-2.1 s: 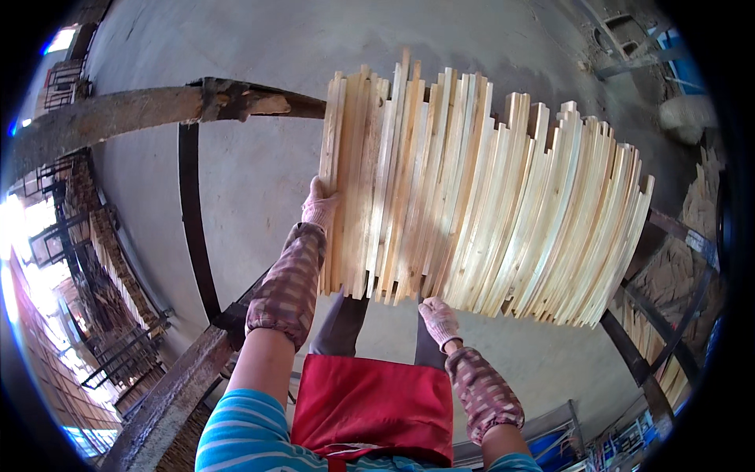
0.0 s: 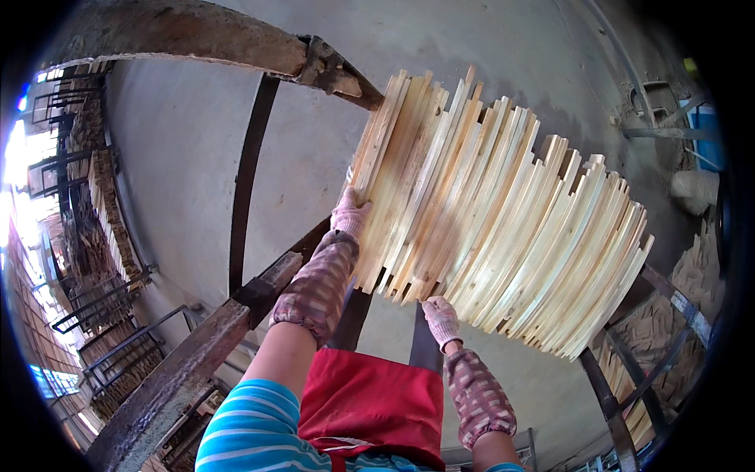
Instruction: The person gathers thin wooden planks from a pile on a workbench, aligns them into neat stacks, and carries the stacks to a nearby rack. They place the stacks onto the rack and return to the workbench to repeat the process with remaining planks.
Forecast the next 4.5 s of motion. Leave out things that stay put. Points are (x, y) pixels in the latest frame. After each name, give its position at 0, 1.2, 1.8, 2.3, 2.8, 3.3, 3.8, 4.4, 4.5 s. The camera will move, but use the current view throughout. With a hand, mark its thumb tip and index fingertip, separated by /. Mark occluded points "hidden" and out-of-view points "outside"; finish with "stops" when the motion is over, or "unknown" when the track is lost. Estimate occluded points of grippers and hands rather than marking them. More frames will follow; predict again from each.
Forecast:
bundle of thin wooden planks: (372, 165) (377, 157) (480, 222) (484, 220) (484, 219) (486, 220) (486, 219) (448, 203) (405, 192)
left hand: (371, 205)/(357, 196) (371, 210)/(358, 200) (399, 186)/(382, 168) (377, 178)/(355, 166) (378, 180)/(362, 158) (377, 178)/(363, 160) (376, 180)/(361, 154) (380, 170)/(374, 164) (376, 160)/(378, 166)
right hand: (424, 303)/(427, 305) (417, 263)/(428, 254) (476, 221)/(507, 224) (478, 220)/(512, 225) (477, 221)/(511, 228) (478, 224)/(501, 230) (476, 220)/(511, 228) (430, 217)/(463, 218) (400, 205)/(430, 204)

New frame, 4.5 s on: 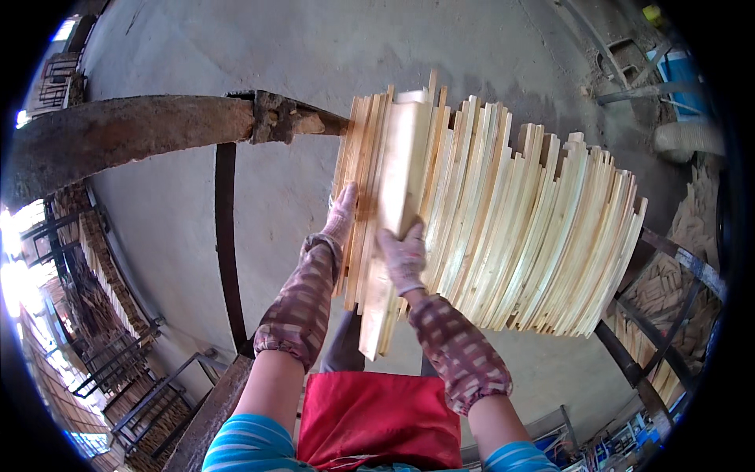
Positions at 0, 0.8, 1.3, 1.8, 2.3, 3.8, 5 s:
bundle of thin wooden planks: (395, 212) (364, 187) (349, 195) (348, 189) (347, 188) hidden hidden
left hand: (362, 183)/(365, 187) (368, 183)/(347, 166) (365, 180)/(363, 171) (355, 197)/(351, 198) (360, 185)/(351, 191) (550, 411)/(544, 416) (535, 448)/(539, 444)
right hand: (392, 227)/(422, 220) (386, 304)/(394, 295) (419, 310)/(418, 306) (427, 318)/(426, 313) (434, 327)/(433, 323) unknown

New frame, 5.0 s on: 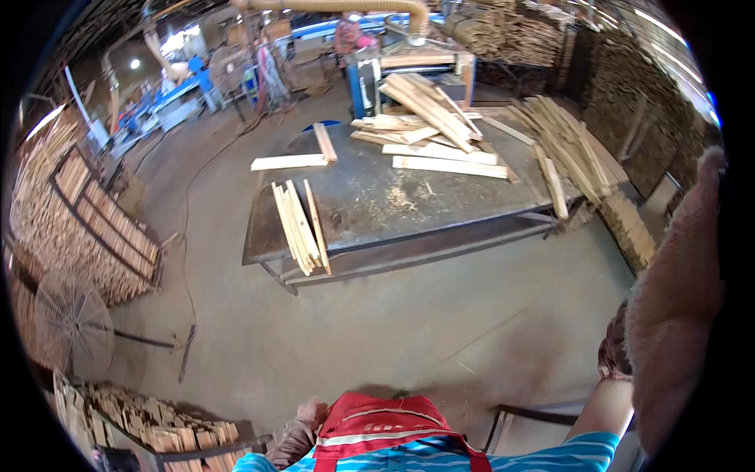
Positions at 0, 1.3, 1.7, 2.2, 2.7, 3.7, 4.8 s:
pair of long wooden planks: (431, 109) (431, 109) (431, 109) (417, 106) (400, 116) (381, 116) (368, 192)
short wooden plank: hidden hidden (456, 143) (489, 174) stops
long pale wooden plank: hidden (397, 91) (397, 91) (397, 91) (397, 91) (413, 109) (383, 183)
left hand: (325, 413)/(320, 412) (333, 207)/(330, 212) (421, 118)/(413, 121) (426, 134)/(425, 135) (415, 142)/(413, 147) (399, 143)/(398, 150) (392, 219)/(384, 222)
right hand: (666, 261)/(712, 208) (439, 108)/(445, 109) (434, 136)/(434, 131) (429, 128)/(434, 120) (416, 151)/(414, 144) (453, 126)/(452, 125) (402, 208)/(400, 204)

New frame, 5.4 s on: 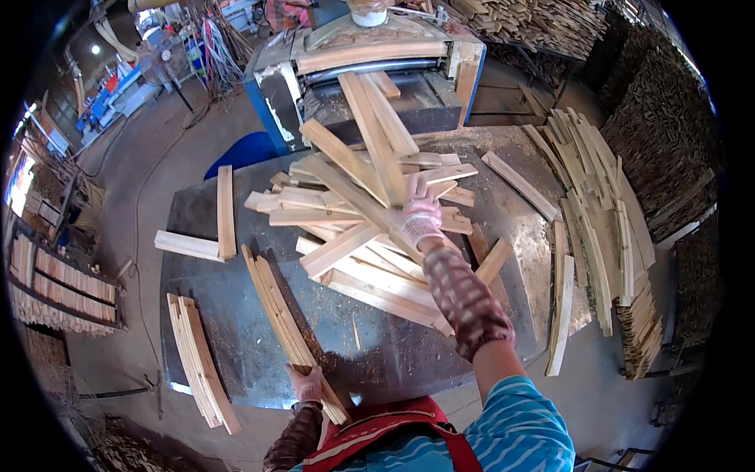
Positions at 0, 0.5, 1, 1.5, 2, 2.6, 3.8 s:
long wooden plank: (374, 139) (354, 182) (320, 191) (214, 311) (267, 327) hidden hidden
long wooden plank: (392, 118) (392, 118) (372, 164) (314, 296) (295, 322) (291, 319) hidden
long wooden plank: (385, 84) (385, 84) (385, 84) (385, 84) (385, 84) (381, 144) (326, 210)
long wooden plank: hidden (389, 87) (389, 87) (389, 87) (389, 87) (389, 87) (340, 205)
left hand: (317, 369)/(286, 366) (358, 265)/(363, 260) (334, 224)/(350, 219) (280, 367)/(273, 361) (311, 390)/(308, 384) (318, 300)/(312, 286) (341, 262)/(347, 261)
right hand: (390, 211)/(408, 178) (368, 283)/(376, 253) (392, 243)/(406, 211) (398, 377)/(397, 337) (334, 393)/(336, 373) (390, 222)/(404, 201) (370, 254)/(370, 244)

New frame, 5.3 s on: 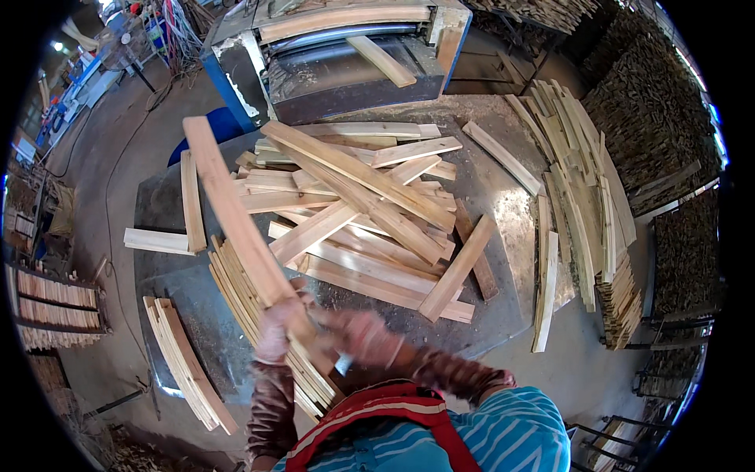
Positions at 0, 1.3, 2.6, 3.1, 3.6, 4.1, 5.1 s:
short wooden plank: (458, 268) (458, 268) (458, 268) (458, 268) (461, 262) (414, 250) (340, 169)
long tan wooden plank: (360, 175) (293, 248) hidden hidden hidden hidden hidden
long brownish wooden plank: (366, 203) (345, 224) (345, 224) (379, 241) (209, 325) (253, 342) hidden
long pale wooden plank: (381, 61) (381, 61) (365, 198) (389, 235) (222, 318) (262, 335) hidden
left hand: (296, 302)/(295, 284) (358, 292)/(351, 275) (315, 306)/(297, 291) (373, 309)/(374, 301) (273, 408)/(261, 389) (281, 382)/(272, 373) (355, 229)/(351, 218)
right hand: (328, 336)/(328, 297) (375, 312)/(382, 282) (352, 291)/(367, 264) (370, 339)/(383, 303) (431, 289)/(462, 272) (409, 327)/(415, 300) (368, 276)/(381, 247)

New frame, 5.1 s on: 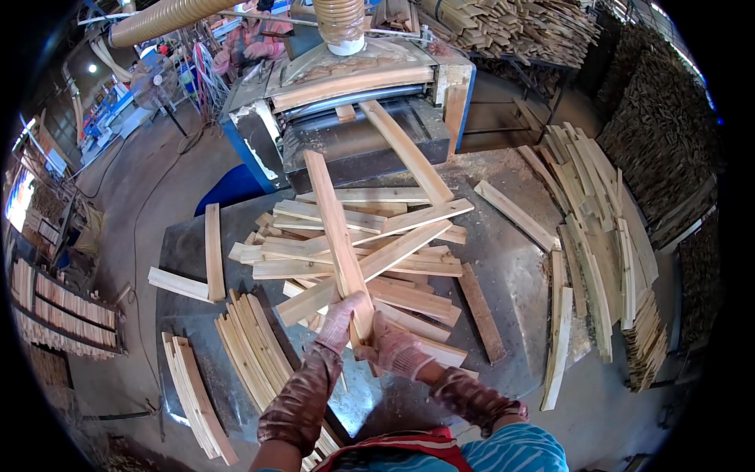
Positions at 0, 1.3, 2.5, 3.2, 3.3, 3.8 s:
short wooden plank: (340, 242) (241, 335) hidden hidden hidden hidden
long pinkish wooden plank: (372, 267) (372, 267) (446, 314) (444, 297) stops
long wooden plank: (395, 224) (395, 224) (405, 226) (320, 280) (312, 301) (333, 322)
long wooden plank: (346, 113) (346, 113) (346, 113) (366, 242) (377, 267) (380, 300)
left hand: (356, 297)/(355, 285) (278, 405)/(271, 385) (332, 255)/(324, 237) (286, 327)/(287, 319) (281, 349)/(285, 349) (319, 393)/(337, 392)
right hand: (367, 340)/(382, 313) (326, 328)/(339, 294) (431, 354)/(456, 328) (395, 306)/(407, 269) (405, 333)/(417, 296) (386, 363)/(407, 324)

